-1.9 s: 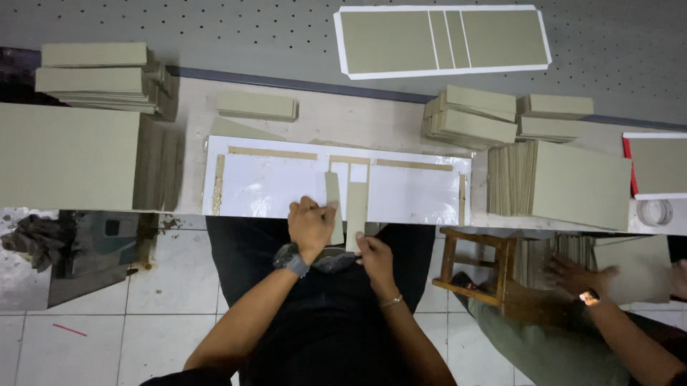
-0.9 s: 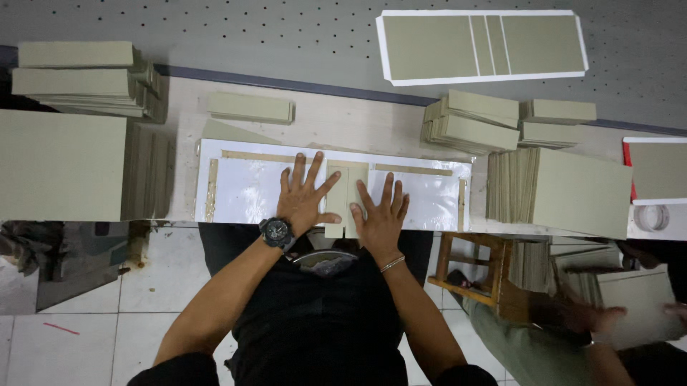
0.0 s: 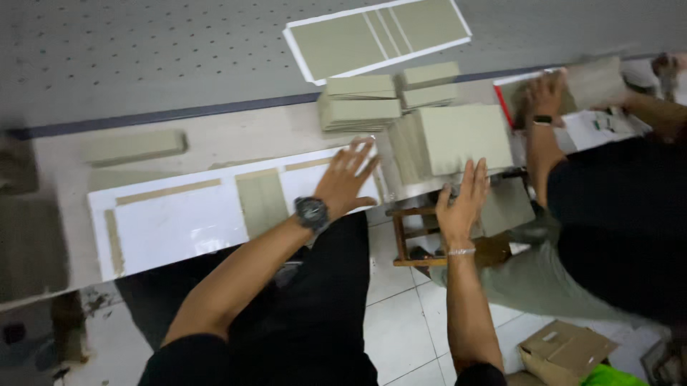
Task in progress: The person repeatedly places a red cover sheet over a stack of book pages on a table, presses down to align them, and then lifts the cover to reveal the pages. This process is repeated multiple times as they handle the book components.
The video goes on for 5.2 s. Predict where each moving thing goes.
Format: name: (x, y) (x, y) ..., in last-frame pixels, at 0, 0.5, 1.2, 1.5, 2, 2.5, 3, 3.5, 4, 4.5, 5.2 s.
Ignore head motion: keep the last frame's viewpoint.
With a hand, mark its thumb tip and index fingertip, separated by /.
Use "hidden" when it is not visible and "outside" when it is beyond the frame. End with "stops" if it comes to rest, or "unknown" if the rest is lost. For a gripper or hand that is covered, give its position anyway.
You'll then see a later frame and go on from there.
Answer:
large grey cover board: (465, 137) (474, 147) (517, 250) (438, 228) (337, 197) (331, 190) (320, 189) (320, 189) (327, 189) stops
large grey cover board: hidden hidden (461, 139) (412, 135) (185, 220) (184, 232) (185, 231) (183, 228) stops
left hand: (375, 206)/(378, 158) (421, 169)/(441, 130) (456, 161)/(456, 159) (384, 157)/(416, 142) (169, 258)/(193, 237) (171, 269)/(187, 247) (175, 268)/(191, 243) (174, 261)/(191, 237) (246, 221)/(234, 193) (261, 202)/(252, 171) (262, 202)/(251, 176)
right hand: (449, 183)/(473, 158) (476, 182)/(469, 160) (502, 278)/(499, 281) (433, 262)/(453, 265) (351, 220)/(355, 227) (341, 212)/(336, 226) (225, 226)/(227, 196) (223, 220)/(228, 192) (294, 191)/(300, 162) (296, 191)/(299, 168) (270, 203)/(270, 180)

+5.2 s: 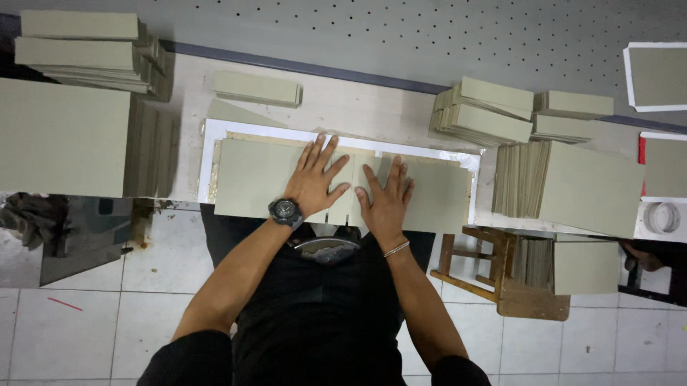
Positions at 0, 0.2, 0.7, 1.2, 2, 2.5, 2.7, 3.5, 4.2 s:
loose grey cardboard strip: (243, 112) (243, 112) (243, 112) (243, 112) (252, 115) (254, 110) (256, 106) (263, 110) (265, 77)
left hand: (351, 185)/(350, 156) (340, 174)/(339, 143) (306, 176)/(293, 141) (284, 161)/(279, 144) (242, 112)/(199, 104) (245, 98)/(202, 98) (245, 96)/(206, 96) (250, 107)/(246, 102) (240, 77)/(251, 77)
right hand: (358, 188)/(365, 166) (362, 184)/(372, 162) (392, 182)/(412, 160) (390, 181)/(415, 162) (393, 183)/(416, 165) (394, 184)/(417, 165) (393, 183)/(416, 166) (397, 183)/(417, 166) (399, 183)/(417, 165)

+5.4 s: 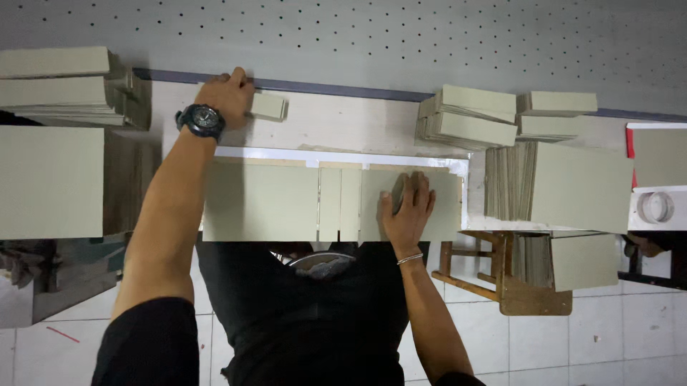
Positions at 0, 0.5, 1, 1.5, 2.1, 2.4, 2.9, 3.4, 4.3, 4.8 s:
small stack of narrow grey strips: (249, 104) (313, 109) stops
left hand: (249, 111)/(248, 93) (319, 116)/(317, 100) (304, 154)/(303, 126) (321, 204)/(317, 176) (332, 207)/(328, 176) (318, 193)/(314, 166) (306, 188)/(293, 157) (305, 187)/(295, 159) (295, 181)/(281, 155) (288, 180)/(275, 183)
right hand: (385, 192)/(405, 175) (385, 193)/(405, 174) (383, 191)/(405, 172) (346, 197)/(351, 173) (343, 191)/(348, 169) (362, 192)/(377, 166) (375, 189)/(395, 167) (376, 188)/(401, 164) (417, 197)/(451, 183) (388, 189)/(393, 187)

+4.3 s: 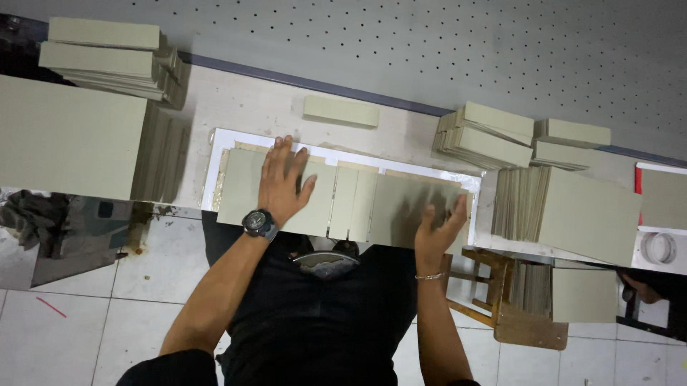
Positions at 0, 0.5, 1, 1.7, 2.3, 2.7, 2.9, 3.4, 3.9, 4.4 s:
left hand: (316, 176)/(307, 149) (307, 175)/(294, 177) (301, 172)/(291, 169) (290, 170)/(286, 162) (294, 170)/(286, 158) (308, 178)/(285, 152) (309, 179)/(286, 151) (295, 172)/(281, 149) (238, 92)/(227, 63) (267, 57)/(257, 24)
right hand: (431, 206)/(466, 196) (404, 195)/(409, 194) (406, 191)/(417, 184) (413, 195)/(416, 185) (409, 193)/(416, 183) (399, 193)/(414, 182) (400, 194)/(414, 181) (397, 192)/(418, 180) (390, 207)/(412, 190) (392, 211)/(416, 196)

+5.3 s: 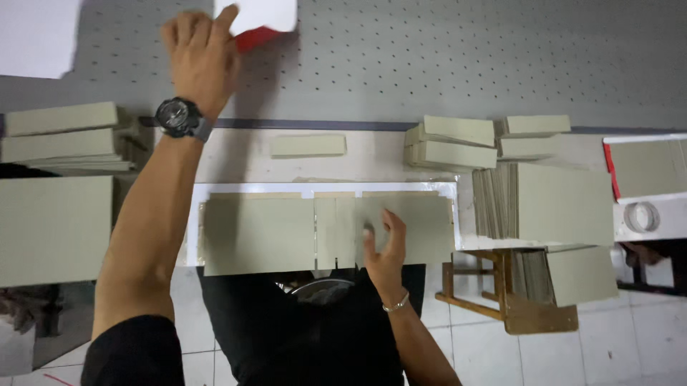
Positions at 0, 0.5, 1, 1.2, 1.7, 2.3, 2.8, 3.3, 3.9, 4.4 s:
red cover sheet with white back: (261, 16) (257, 158) (254, 281) (310, 275) (297, 267) (279, 250) (293, 242) (317, 232) (327, 232) (305, 246)
right hand: (367, 232)/(383, 213) (338, 146)/(379, 128) (451, 213)/(485, 193) (487, 242)/(518, 225) (474, 254)/(477, 228) (457, 240)/(460, 216) (461, 236)/(464, 217) (445, 225)/(447, 208) (447, 223)/(448, 205) (438, 221)/(456, 191)

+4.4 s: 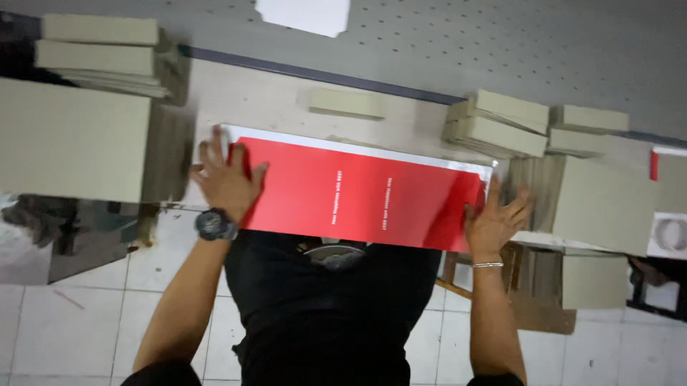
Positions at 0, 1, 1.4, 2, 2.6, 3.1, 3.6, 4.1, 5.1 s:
narrow grey spine strip: hidden hidden hidden hidden hidden (332, 50) (304, 1) outside outside
narrow grey spine strip: hidden hidden hidden hidden hidden (370, 59) (334, 7) outside outside
large grey cover board: hidden hidden hidden hidden hidden (476, 88) (416, 26) outside outside
large grey cover board: hidden hidden hidden hidden hidden (203, 14) outside outside outside
red cover sheet with white back: (360, 199) (360, 201) (361, 200) (361, 202) (365, 171) (351, 54) (318, 5) outside outside
left hand: (264, 164)/(242, 146) (266, 169)/(240, 148) (269, 169)/(241, 147) (276, 239)/(279, 199) (216, 154)/(217, 148) outside unknown
right hand: (467, 205)/(495, 177) (412, 195)/(439, 177) (327, 188)/(350, 159) (409, 257)/(454, 209) (517, 221)/(524, 214) (562, 73)/(572, 72) (412, 43)/(417, 45) (361, 113)/(363, 91) (367, 218)/(365, 226)

